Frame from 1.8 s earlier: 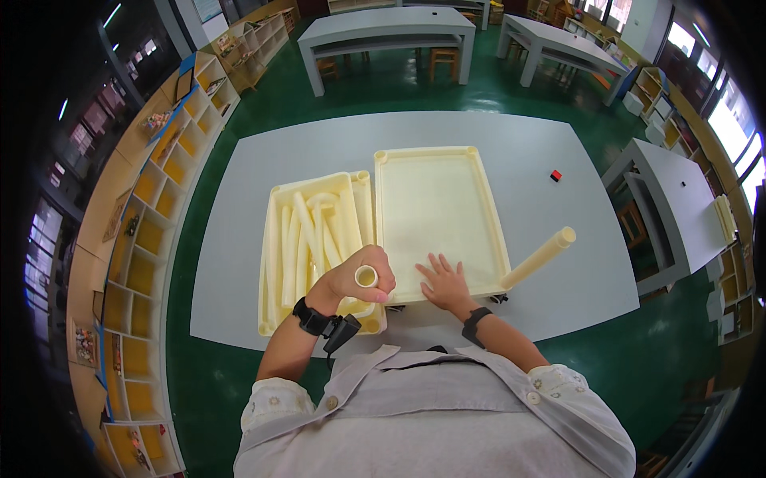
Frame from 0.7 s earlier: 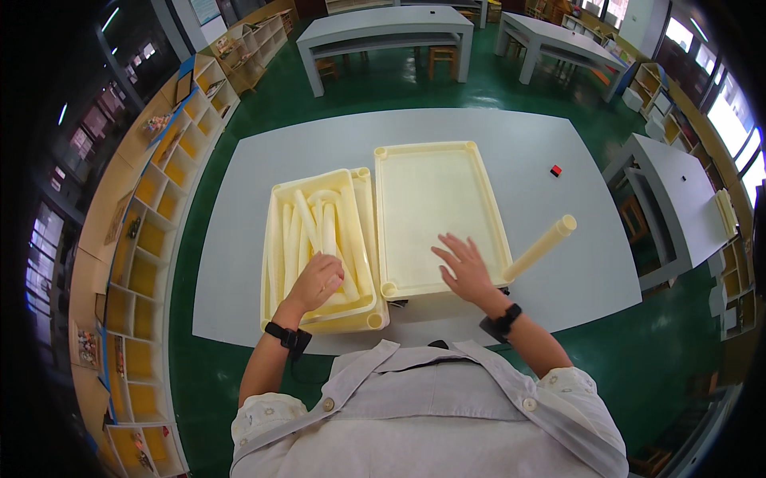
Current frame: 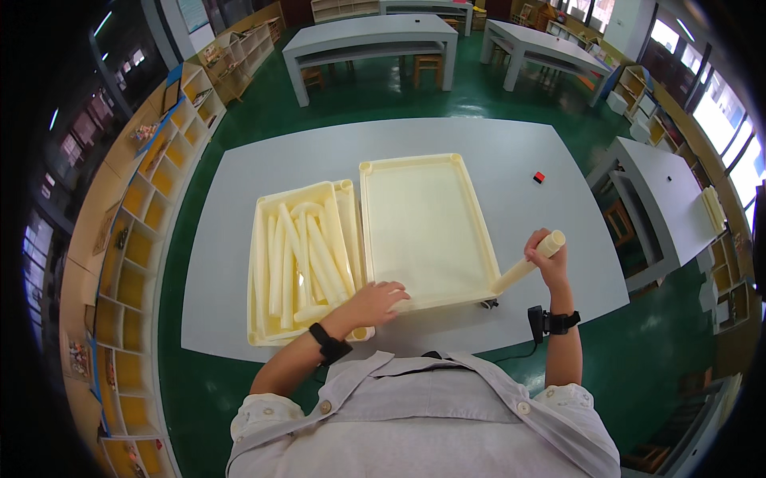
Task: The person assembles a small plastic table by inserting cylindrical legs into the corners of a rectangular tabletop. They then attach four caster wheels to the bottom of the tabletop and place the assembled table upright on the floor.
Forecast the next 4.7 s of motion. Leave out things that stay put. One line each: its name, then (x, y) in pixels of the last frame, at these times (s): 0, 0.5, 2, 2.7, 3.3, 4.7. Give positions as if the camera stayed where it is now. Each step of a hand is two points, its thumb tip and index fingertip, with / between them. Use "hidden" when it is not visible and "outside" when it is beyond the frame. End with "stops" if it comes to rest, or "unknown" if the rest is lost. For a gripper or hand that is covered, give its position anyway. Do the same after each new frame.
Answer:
cream rectangular base tray: (427, 229) (468, 223) (487, 272) (458, 249) stops
cream plastic tube leg: (528, 263) (553, 274) (389, 254) (365, 265) (367, 262) (310, 235)
left hand: (395, 311)/(402, 299) (404, 307)/(410, 298) (404, 215)/(397, 234) (377, 251)/(366, 259) (379, 226)/(373, 246) (294, 218)/(297, 234)
right hand: (531, 247)/(534, 248) (564, 245)/(565, 252) (426, 318)/(427, 279) (423, 308)/(401, 280) (424, 308)/(400, 284) (424, 317)/(401, 293)

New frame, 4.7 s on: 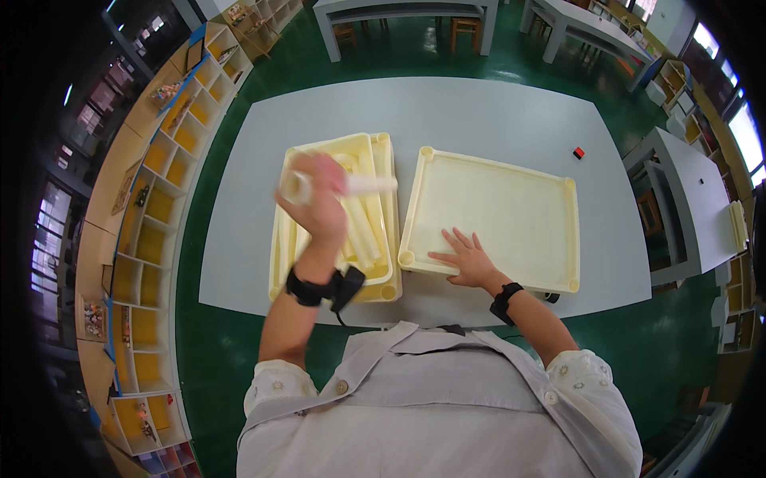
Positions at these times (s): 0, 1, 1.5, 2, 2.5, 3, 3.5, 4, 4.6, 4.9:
cream rectangular base tray: (491, 220) (491, 220) (493, 216) (552, 207) (561, 192) (518, 236) (515, 243) stops
cream plastic tube leg: (343, 185) (358, 208) stops
black and white caster wheel: (552, 298) (555, 293) (556, 292) (632, 270) (628, 216) (475, 294) (475, 296) (461, 301) (415, 317) (414, 316)
black and white caster wheel: hidden hidden hidden hidden (541, 109) (442, 168) (442, 181) stops
black and white caster wheel: hidden hidden hidden hidden (640, 268) (607, 271) stops
left hand: (328, 165)/(330, 183) (408, 274)/(411, 242) (424, 271)/(429, 234) (473, 286)/(476, 249) (448, 299)/(452, 290) (435, 284)/(447, 286) (465, 291)/(459, 284) (444, 286)/(436, 286) (420, 316)/(419, 309) (417, 316)/(414, 315)
right hand: (452, 281)/(430, 254) (527, 276)/(531, 261) (565, 276)/(561, 275) (630, 236)/(630, 240) (568, 230)/(579, 217) (453, 304)/(450, 294) (506, 282)/(495, 261) (496, 298)/(489, 272) (494, 300)/(484, 279) (490, 299)/(476, 285)

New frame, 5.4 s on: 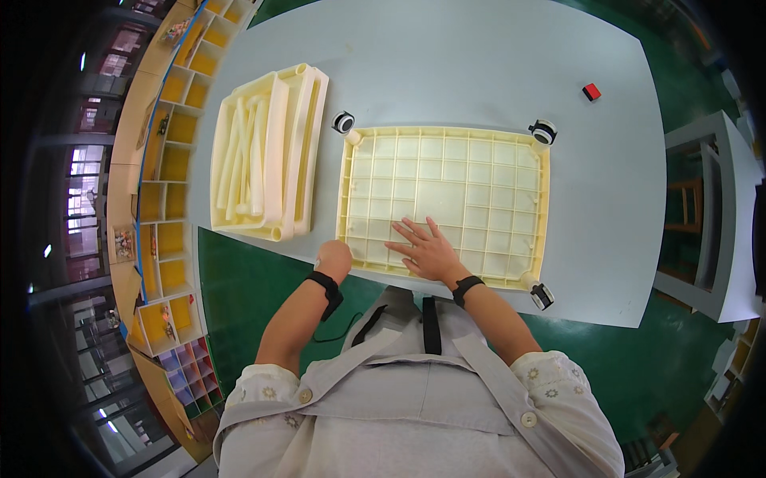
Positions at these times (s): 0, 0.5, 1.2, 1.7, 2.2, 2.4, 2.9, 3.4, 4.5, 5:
black and white caster wheel: (330, 255) (323, 252) (291, 225) (241, 194) stops
black and white caster wheel: (343, 123) (343, 123) (343, 123) (343, 123) (345, 135) (342, 135) (335, 130) (236, 131) (234, 166) (234, 166)
left hand: (338, 262)/(339, 259) (332, 272)/(329, 270) (302, 215)/(293, 219) (282, 152)/(284, 133) (349, 137)/(359, 130) (350, 139)/(352, 133) (352, 135)/(351, 135) (244, 127)/(238, 115) (450, 241)/(466, 219) (454, 242)/(468, 220)
right hand: (405, 259)/(387, 242) (401, 259)/(385, 241) (405, 257)/(388, 240) (403, 241)/(388, 220) (395, 216)/(391, 192) (392, 215)/(389, 190) (390, 214)/(387, 189) (400, 212)/(395, 187) (522, 285)/(531, 297) (538, 300)/(543, 300)

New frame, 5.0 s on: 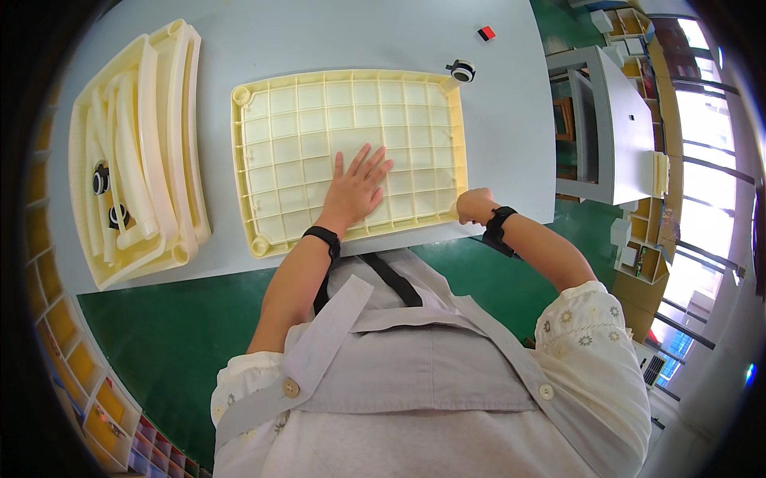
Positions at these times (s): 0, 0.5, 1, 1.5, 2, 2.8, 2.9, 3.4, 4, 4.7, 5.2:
black and white caster wheel: (476, 208) (482, 208) (483, 209) (486, 210) (483, 208) (479, 209) (478, 209) (488, 210) (488, 207) (456, 212) (332, 166)
right hand: (466, 221)/(469, 220) (467, 220)/(468, 214) (469, 214)/(468, 210) (467, 214)/(467, 211) (471, 221)/(470, 214) (477, 222)/(475, 219) (479, 223)/(476, 221) (474, 215)/(475, 214) (478, 219)/(478, 215) (453, 226)/(454, 222) (320, 200)/(296, 136)

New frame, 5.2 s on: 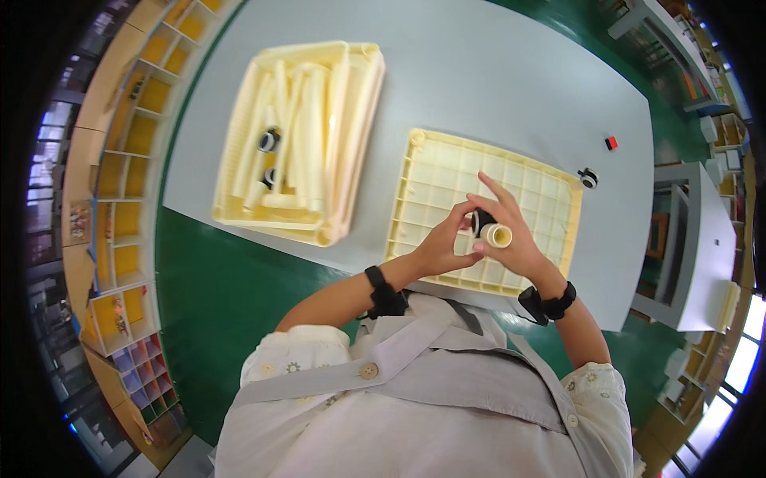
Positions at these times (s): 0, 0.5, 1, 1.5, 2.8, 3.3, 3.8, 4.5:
black and white caster wheel: (488, 228) (274, 167) (270, 189) stops
left hand: (479, 258)/(477, 205) (285, 170)/(268, 164) (416, 209)/(415, 175) (466, 217)/(471, 190) (468, 216)/(479, 189) stops
right hand: (470, 249)/(470, 196) (500, 217)/(497, 197) (616, 182)/(610, 184) (578, 185)/(589, 197) (583, 193)/(584, 192) (580, 194)/(581, 193) (588, 202)/(587, 201) (588, 197)/(587, 198)

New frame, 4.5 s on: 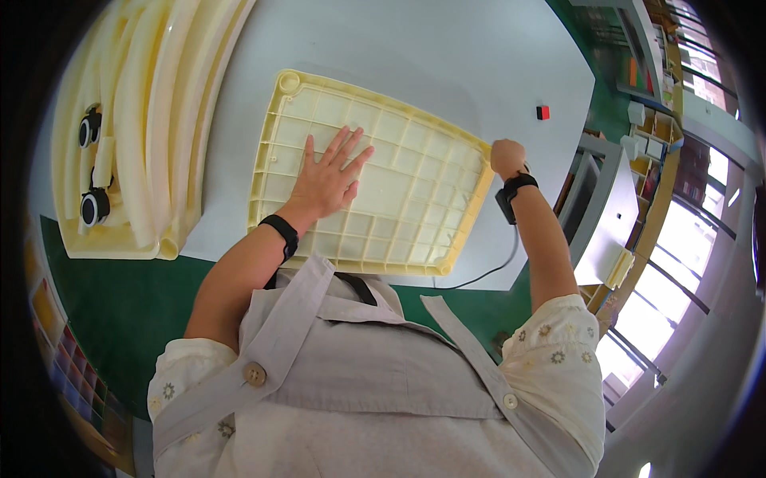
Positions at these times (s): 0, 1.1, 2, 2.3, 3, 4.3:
cream rectangular base tray: (369, 179) (369, 179) (369, 179) (369, 161) (495, 63) (365, 99)
black and white caster wheel: (509, 158) (482, 142) (95, 136) (87, 156) stops
left hand: (350, 181)/(371, 148) (373, 187)/(377, 133) (109, 144)/(83, 123) (256, 186)/(242, 162) (384, 370)/(490, 422) (55, 212)/(52, 205)
right hand: (500, 162)/(498, 163) (454, 141)/(459, 139) (439, 233)/(457, 227) (428, 239)/(437, 238) (500, 221)/(488, 189) (349, 225)/(364, 185)

